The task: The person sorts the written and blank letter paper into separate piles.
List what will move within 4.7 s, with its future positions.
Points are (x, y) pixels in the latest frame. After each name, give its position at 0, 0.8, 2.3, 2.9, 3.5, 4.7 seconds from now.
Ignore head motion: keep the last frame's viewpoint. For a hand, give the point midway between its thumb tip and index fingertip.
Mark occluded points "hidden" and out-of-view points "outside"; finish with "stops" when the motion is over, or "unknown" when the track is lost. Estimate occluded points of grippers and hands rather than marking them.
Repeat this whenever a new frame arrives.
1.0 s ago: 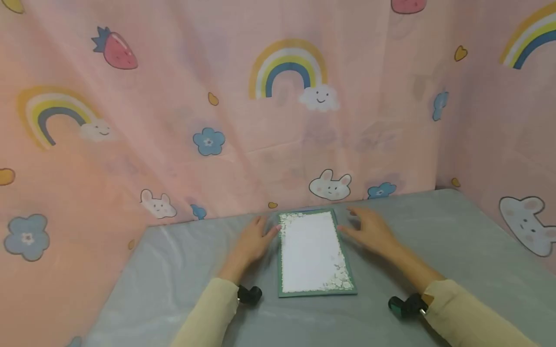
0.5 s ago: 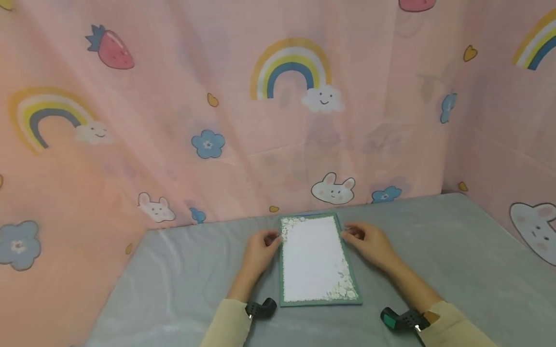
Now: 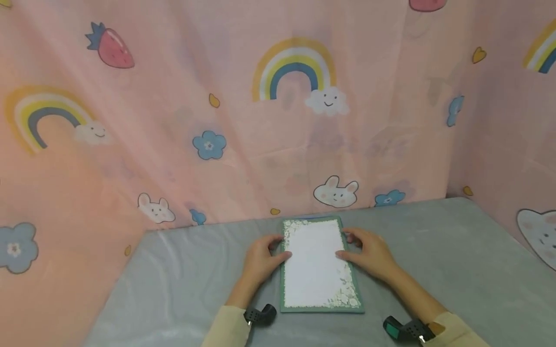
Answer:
green floral-bordered letter paper: (317, 263) (318, 262) (328, 257) (329, 254) (347, 233) (392, 214)
left hand: (295, 244) (298, 248) (303, 252) (303, 241) (325, 217) (362, 199)
right hand: (347, 241) (349, 242) (357, 236) (360, 236) (383, 214) (432, 189)

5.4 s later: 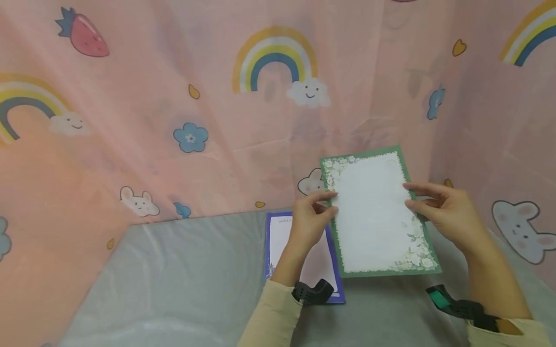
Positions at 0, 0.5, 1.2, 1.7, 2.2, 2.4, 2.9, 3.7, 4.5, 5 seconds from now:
green floral-bordered letter paper: (375, 212) (373, 221) (373, 236) stops
left hand: (344, 201) (345, 215) (349, 234) (351, 238) (353, 239) (352, 238) (350, 239) (298, 229) (279, 245) (274, 240)
right hand: (412, 194) (406, 199) (401, 218) (400, 224) (397, 226) (397, 228) (397, 228) (340, 231) (328, 243) (327, 244)

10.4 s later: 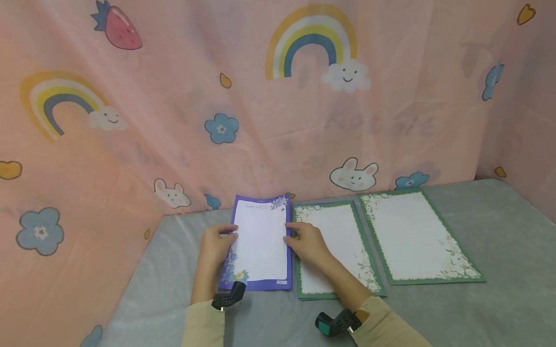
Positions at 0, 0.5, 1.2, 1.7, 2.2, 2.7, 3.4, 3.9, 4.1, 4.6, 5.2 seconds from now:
left hand: (244, 230) (245, 233) (246, 236) (246, 235) (256, 225) (292, 229) (311, 240) stops
right hand: (292, 230) (293, 235) (293, 239) (293, 239) (301, 225) (337, 222) (366, 225) stops

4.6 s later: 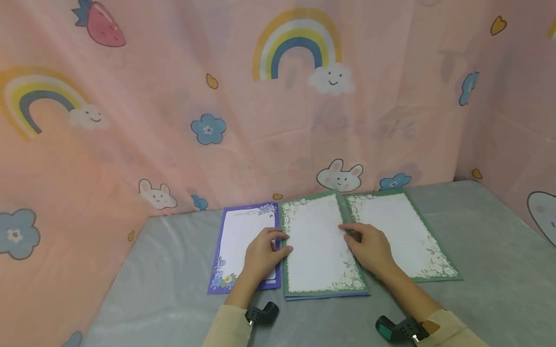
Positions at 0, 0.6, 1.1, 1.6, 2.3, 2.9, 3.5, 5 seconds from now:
green floral-bordered letter paper: (319, 244) (319, 241) (319, 241) (321, 245) (332, 240) (330, 237) (333, 232) (398, 216)
left hand: (298, 242) (298, 241) (297, 239) (299, 236) (306, 227) (304, 224) (304, 218) (363, 209)
right hand: (349, 231) (350, 227) (350, 225) (351, 221) (361, 213) (358, 216) (365, 208) (434, 189)

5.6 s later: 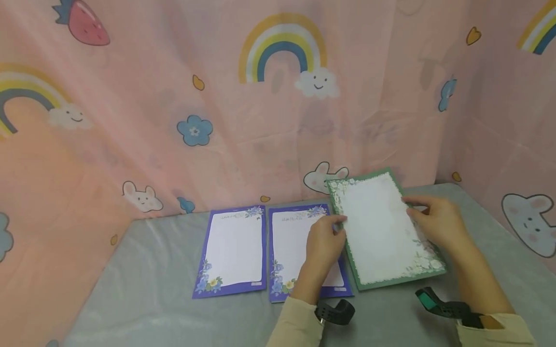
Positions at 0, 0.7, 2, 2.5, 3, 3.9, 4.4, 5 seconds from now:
green floral-bordered letter paper: (380, 228) (381, 238) (376, 240) (376, 240) (376, 239) (382, 239) stops
left hand: (352, 223) (355, 235) (358, 240) (359, 240) (359, 239) (319, 229) (290, 235) (284, 238)
right hand: (410, 203) (411, 214) (405, 221) (405, 222) (404, 221) (369, 211) (344, 226) (339, 235)

